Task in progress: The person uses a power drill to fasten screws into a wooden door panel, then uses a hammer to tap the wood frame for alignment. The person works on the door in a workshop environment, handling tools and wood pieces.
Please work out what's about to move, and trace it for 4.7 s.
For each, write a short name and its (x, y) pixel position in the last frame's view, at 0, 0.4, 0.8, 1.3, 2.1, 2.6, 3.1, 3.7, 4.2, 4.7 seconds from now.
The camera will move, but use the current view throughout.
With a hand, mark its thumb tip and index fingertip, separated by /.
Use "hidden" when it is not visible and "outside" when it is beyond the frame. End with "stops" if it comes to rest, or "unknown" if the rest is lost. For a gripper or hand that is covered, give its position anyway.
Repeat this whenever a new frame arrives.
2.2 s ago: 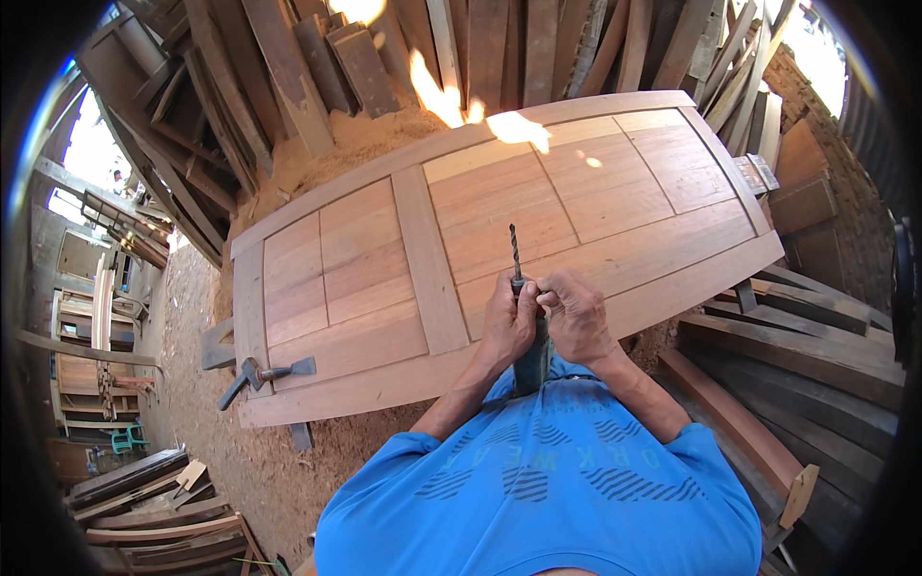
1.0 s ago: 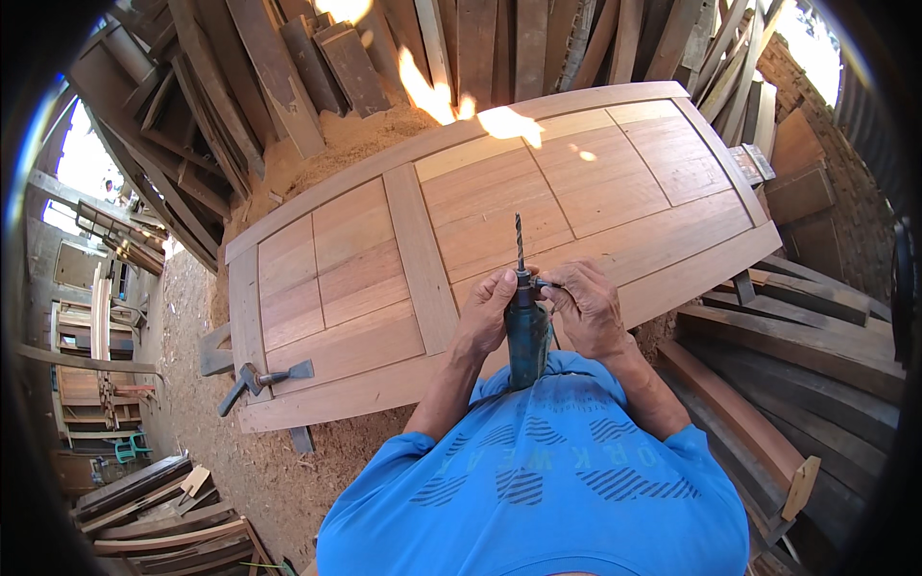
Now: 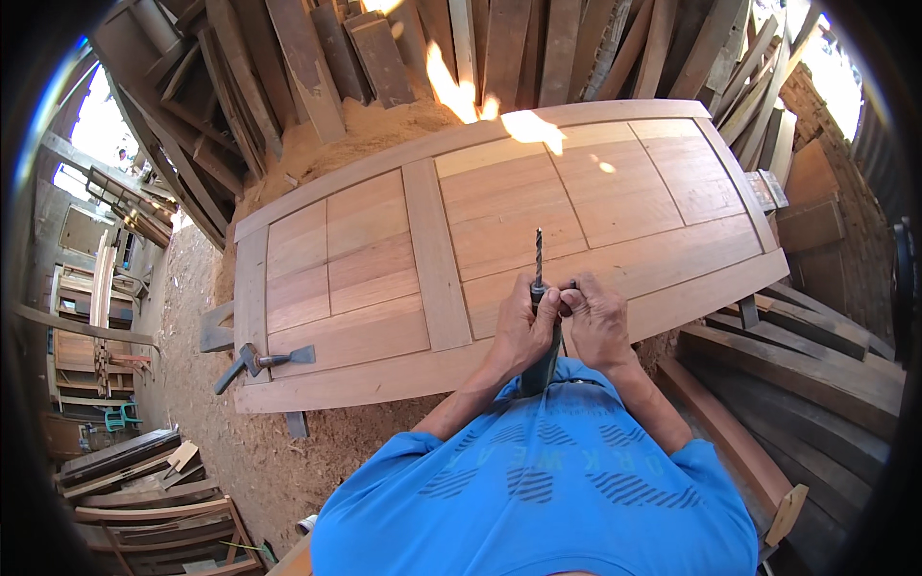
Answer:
teal power drill: (540, 357) (535, 340) (534, 341) (539, 348) (536, 358) (536, 358) (555, 346) (634, 374) (662, 391) (645, 381)
small metal chuck key: (563, 298) (568, 286) (561, 289) hidden hidden hidden (615, 296) (694, 402) (662, 515) (680, 538)
left hand: (553, 288)/(549, 289) (528, 273)/(545, 273) (520, 272)/(543, 274) (534, 279)/(540, 281) (537, 281)/(539, 286) (541, 280)/(543, 288) (555, 268)/(566, 266) (681, 311)/(682, 319) (717, 352)/(713, 362) (681, 343)/(680, 358)
right hand: (564, 290)/(565, 291) (570, 292)/(570, 283) (559, 299)/(561, 285) (552, 299)/(552, 290) (551, 296)/(555, 294) (552, 295)/(557, 294) (621, 297)/(620, 290) (696, 406)/(693, 404) (661, 514)/(661, 514) (680, 539)/(681, 540)

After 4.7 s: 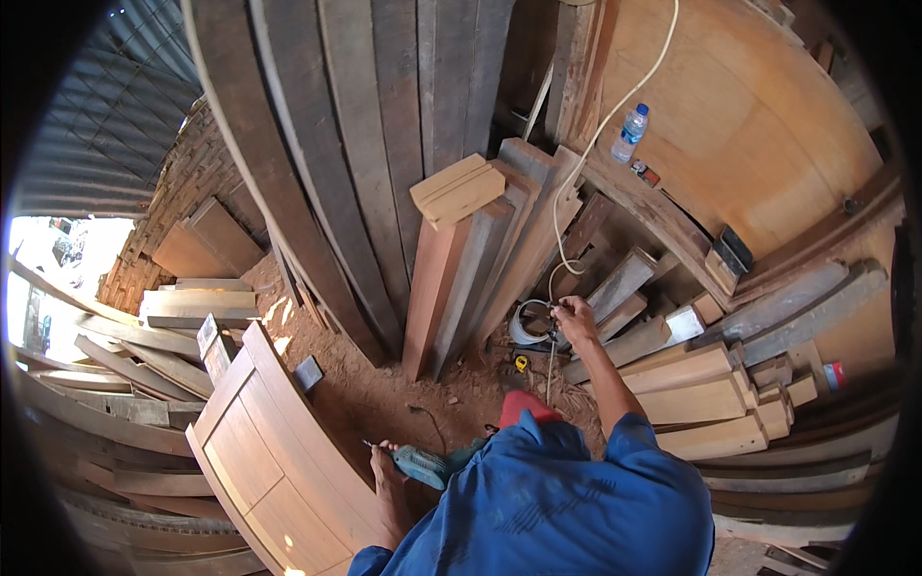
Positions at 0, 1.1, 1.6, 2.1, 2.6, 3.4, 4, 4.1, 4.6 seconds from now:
teal power drill: (422, 465) (431, 470) (444, 483) (443, 474) (461, 432) (366, 441) (341, 513) (345, 510) (349, 511)
black drill cord with plug: (429, 419) (429, 419) (429, 419) (429, 419) (429, 419) (429, 419) (476, 504) (472, 498) (468, 464)
left hand: (373, 446)/(385, 445) (400, 453)/(406, 455) (405, 459)/(410, 461) (408, 454)/(413, 455) (411, 403)/(417, 406) (342, 473)/(350, 459) (422, 541)/(433, 529) (430, 536)/(442, 527) (410, 524)/(414, 522)
right hand: (556, 307)/(558, 302) (598, 164)/(600, 161) (587, 155)/(590, 156) (599, 171)/(604, 166) (500, 396)/(480, 370) (391, 455)/(387, 452) (348, 515)/(354, 516) (353, 513)/(360, 514) (418, 450)/(428, 432)

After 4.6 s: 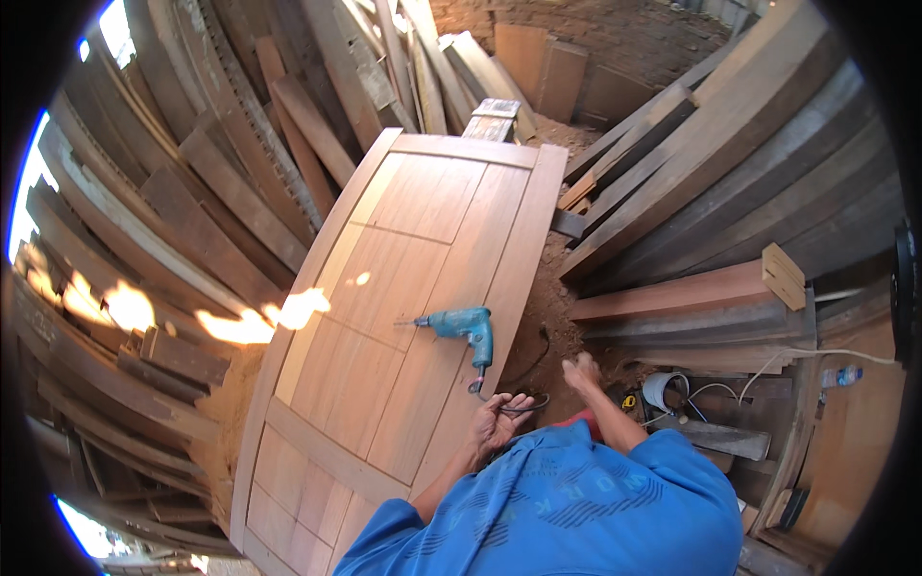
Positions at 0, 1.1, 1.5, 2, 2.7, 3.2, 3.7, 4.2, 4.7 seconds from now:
black drill cord with plug: (521, 408) (552, 336) (573, 394) (554, 358) (556, 446) (539, 474) (535, 509) (564, 476) (541, 470)
left hand: (496, 393)/(508, 397) (601, 360)/(605, 368) (548, 413)/(546, 407) (601, 392)/(595, 397) (566, 383)/(560, 394) (566, 348)/(564, 345) (537, 438)/(532, 430) (516, 494)/(517, 474) (530, 494)/(543, 471)
right hand: (560, 360)/(574, 360) (583, 384)/(575, 392) (687, 352)/(680, 348) (595, 400)/(579, 393) (634, 552)/(634, 545) outside outside (590, 546)/(585, 547) (574, 534)/(576, 533)

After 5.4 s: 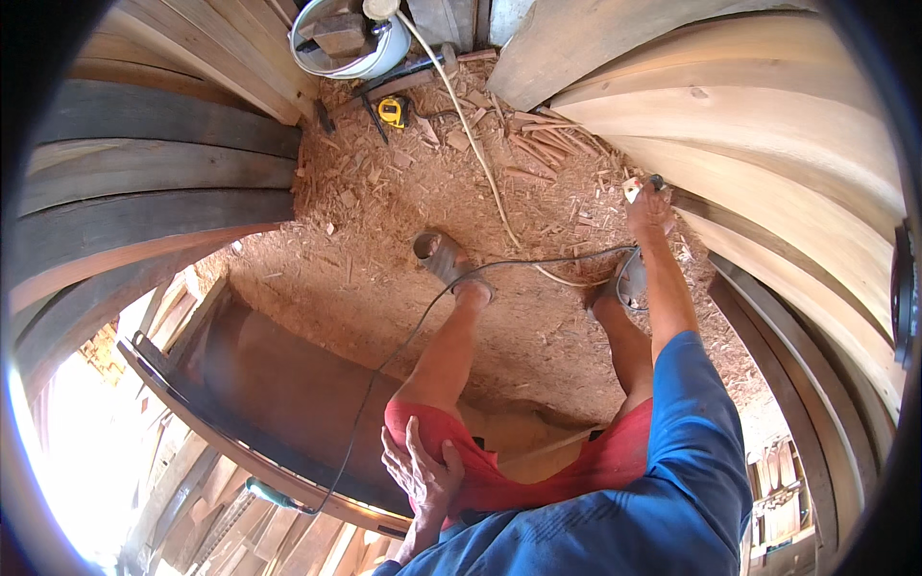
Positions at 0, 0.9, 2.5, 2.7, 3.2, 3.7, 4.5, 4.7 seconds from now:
black drill cord with plug: (511, 262) (531, 239) (579, 322) (573, 319) (584, 326) (590, 322) (609, 307) (618, 284)
cream power strip: (637, 190) (674, 292) outside outside outside outside outside outside
left hand: (445, 446)/(411, 419) (457, 430)/(431, 404) outside outside outside outside outside outside/(686, 548)
right hand: (630, 201)/(649, 190) (646, 311)/(682, 282) outside outside outside outside outside outside/(695, 569)

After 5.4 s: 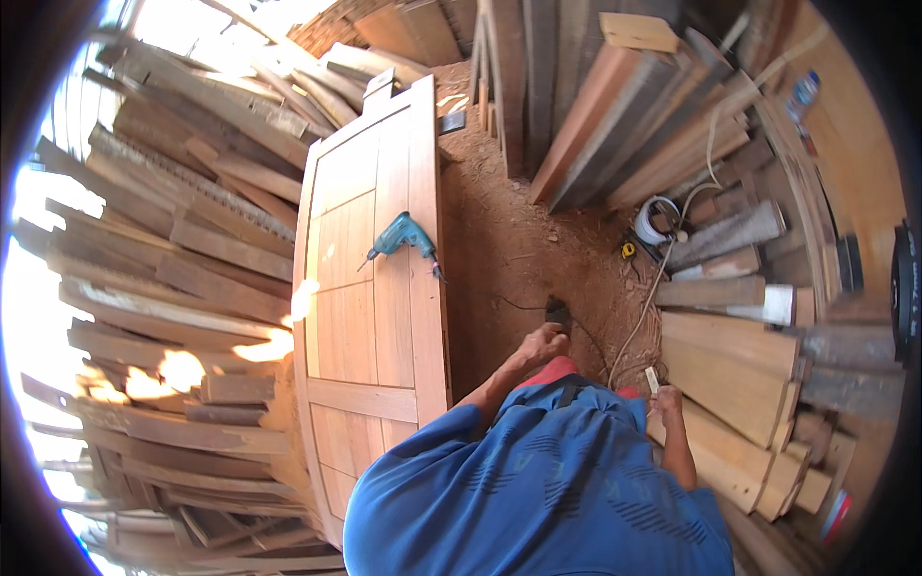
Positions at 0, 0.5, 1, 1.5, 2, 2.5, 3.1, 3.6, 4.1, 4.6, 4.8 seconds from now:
teal power drill: (402, 235) (402, 235) (397, 231) (399, 238) (398, 236) (420, 255) (364, 104) (405, 27) (393, 34) (388, 39) (386, 40)
left hand: (563, 335)/(556, 327) (444, 265)/(433, 271) (452, 251)/(430, 259) (453, 261)/(435, 276) (407, 244)/(410, 281) (414, 261)/(417, 276) (361, 118)/(372, 119) (415, 46)/(436, 46) (415, 56)/(433, 58) stops
right hand: (658, 388)/(653, 391) (624, 300)/(623, 300) (590, 236)/(590, 239) (538, 185)/(538, 188) (532, 150)/(532, 155) (511, 140)/(512, 144) (426, 109)/(414, 91) (443, 54)/(447, 47) (430, 56)/(439, 53) (424, 47)/(430, 47) (422, 46)/(428, 46)

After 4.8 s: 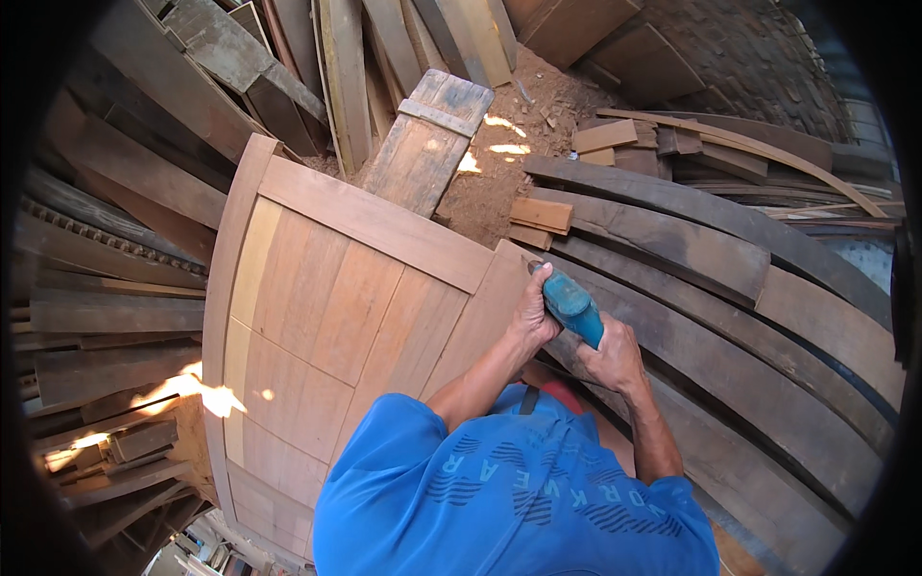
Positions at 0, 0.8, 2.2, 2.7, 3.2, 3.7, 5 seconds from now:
teal power drill: (571, 304) (565, 286) (567, 284) (568, 288) (567, 293) stops
right hand: (588, 345)/(594, 332) (587, 325)/(594, 308) (583, 318)/(588, 303) (589, 323)/(592, 305) (591, 333)/(597, 309) stops

